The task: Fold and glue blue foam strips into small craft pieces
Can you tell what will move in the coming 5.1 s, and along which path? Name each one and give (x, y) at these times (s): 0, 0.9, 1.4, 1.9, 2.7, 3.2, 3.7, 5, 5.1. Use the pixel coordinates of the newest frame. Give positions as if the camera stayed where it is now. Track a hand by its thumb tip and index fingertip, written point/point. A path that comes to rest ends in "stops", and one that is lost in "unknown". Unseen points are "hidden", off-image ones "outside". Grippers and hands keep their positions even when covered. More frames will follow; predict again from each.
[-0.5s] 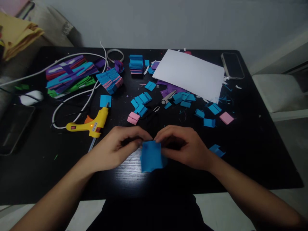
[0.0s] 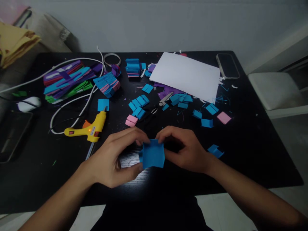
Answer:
creased blue craft sheet: (153, 154) (152, 151) (153, 140) (153, 135) (145, 135) (153, 138) (157, 136) (154, 139) (154, 140)
left hand: (140, 162)/(149, 146) (147, 143)/(151, 141) (142, 140)/(152, 144) (152, 140)/(150, 144) (148, 137)/(149, 138) (151, 140)/(150, 145) (148, 141)/(147, 146) (150, 139)/(149, 135) (150, 138)/(149, 136)
right hand: (160, 150)/(158, 144) (158, 142)/(157, 137) (155, 141)/(157, 142) (153, 141)/(156, 143) (158, 140)/(158, 142) (154, 144)/(155, 141) (156, 141)/(153, 135) (155, 140)/(159, 137) (155, 141)/(157, 136)

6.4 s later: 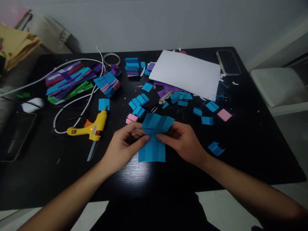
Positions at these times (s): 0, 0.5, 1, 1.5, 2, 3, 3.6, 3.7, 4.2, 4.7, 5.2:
creased blue craft sheet: (154, 137) (153, 135) (153, 140) (154, 142) (152, 137) (156, 146) (156, 144) (156, 144) (154, 151) stops
left hand: (151, 137)/(149, 135) (151, 137)/(150, 131) (148, 136)/(148, 125) (148, 135)/(147, 131) (151, 141)/(149, 135) (146, 137)/(145, 123) (149, 136)/(149, 134) (147, 135)/(149, 134) (145, 141)/(150, 143) (152, 139)/(149, 145) (146, 130)/(146, 144)
right hand: (155, 138)/(154, 130) (153, 140)/(154, 134) (155, 138)/(156, 133) (155, 141)/(155, 134) (156, 139)/(159, 133) (154, 146)/(156, 145) (155, 139)/(155, 135) (156, 139)/(155, 135) (152, 148)/(153, 142) (150, 153)/(151, 147) (150, 154)/(153, 148)

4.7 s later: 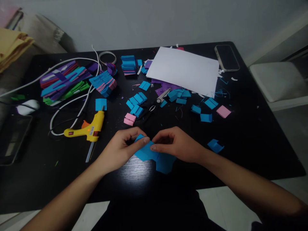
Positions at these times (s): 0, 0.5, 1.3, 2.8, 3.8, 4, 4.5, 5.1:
creased blue craft sheet: (154, 153) (152, 152) (149, 141) (147, 146) (151, 140) (151, 141) (153, 150) (151, 144)
left hand: (151, 138)/(148, 144) (144, 130)/(145, 144) (148, 138)/(148, 135) (149, 141)/(149, 142) (150, 137)/(148, 136) (149, 138)/(147, 138) (145, 138)/(150, 138) (146, 138)/(150, 127)
right hand: (149, 152)/(150, 147) (149, 154)/(152, 148) (152, 141)/(155, 137) (153, 139)/(153, 141) (151, 138)/(155, 131) (151, 141)/(154, 133) (157, 137)/(154, 136) (151, 141)/(152, 135)

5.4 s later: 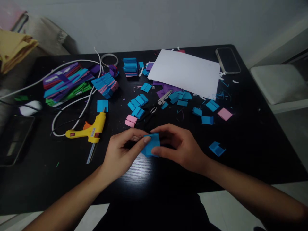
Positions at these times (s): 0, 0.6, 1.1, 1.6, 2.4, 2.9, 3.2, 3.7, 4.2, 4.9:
creased blue craft sheet: (151, 145) (151, 148) (154, 150) (153, 153) (153, 154) (160, 152) (159, 141) (157, 141) (151, 143) (152, 141)
left hand: (149, 138)/(150, 139) (149, 138)/(150, 138) (151, 140)/(151, 138) (150, 141)/(152, 140) (150, 139)/(151, 141) (150, 141)/(151, 144) (146, 134)/(146, 139) (157, 156)/(154, 124) (152, 138)/(150, 133) (146, 140)/(149, 133)
right hand: (151, 153)/(151, 134) (156, 144)/(151, 136) (154, 140)/(153, 138) (154, 141)/(153, 139) (154, 140)/(153, 138) (155, 138)/(155, 137) (161, 134)/(154, 132) (155, 137)/(152, 131) (153, 143)/(155, 135) (157, 135)/(157, 129)

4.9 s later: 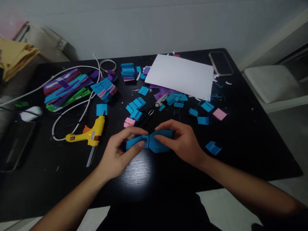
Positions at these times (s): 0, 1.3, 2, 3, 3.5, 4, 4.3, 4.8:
creased blue craft sheet: (150, 142) (149, 144) (149, 147) (149, 141) (149, 144) (153, 148) (152, 148) (149, 148)
left hand: (144, 141)/(147, 134) (145, 142)/(147, 143) (147, 144)/(147, 146) (147, 139)/(145, 139) (147, 140)/(147, 136) (145, 140)/(147, 141) (144, 145)/(148, 144) (148, 141)/(148, 144)
right hand: (154, 137)/(155, 131) (152, 139)/(151, 138) (152, 138)/(154, 140) (151, 143)/(152, 133) (154, 140)/(152, 139) (150, 138)/(151, 145) (148, 147)/(150, 145) (150, 146)/(150, 148)

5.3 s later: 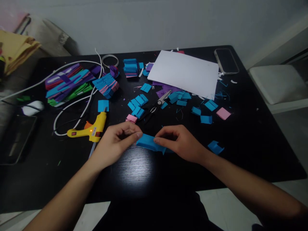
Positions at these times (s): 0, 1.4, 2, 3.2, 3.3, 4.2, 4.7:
creased blue craft sheet: (151, 143) (153, 142) (153, 144) (154, 144) (153, 144) (153, 153) (152, 149)
left hand: (142, 132)/(141, 136) (150, 138)/(151, 132) (151, 140)/(151, 135) (150, 140)/(150, 133) (150, 140)/(150, 134) (155, 145)/(153, 140) (151, 137)/(151, 141)
right hand: (152, 140)/(153, 142) (153, 140)/(154, 132) (152, 143)/(154, 134) (151, 142)/(152, 135) (151, 142)/(151, 136) (147, 148)/(151, 150) (148, 146)/(150, 144)

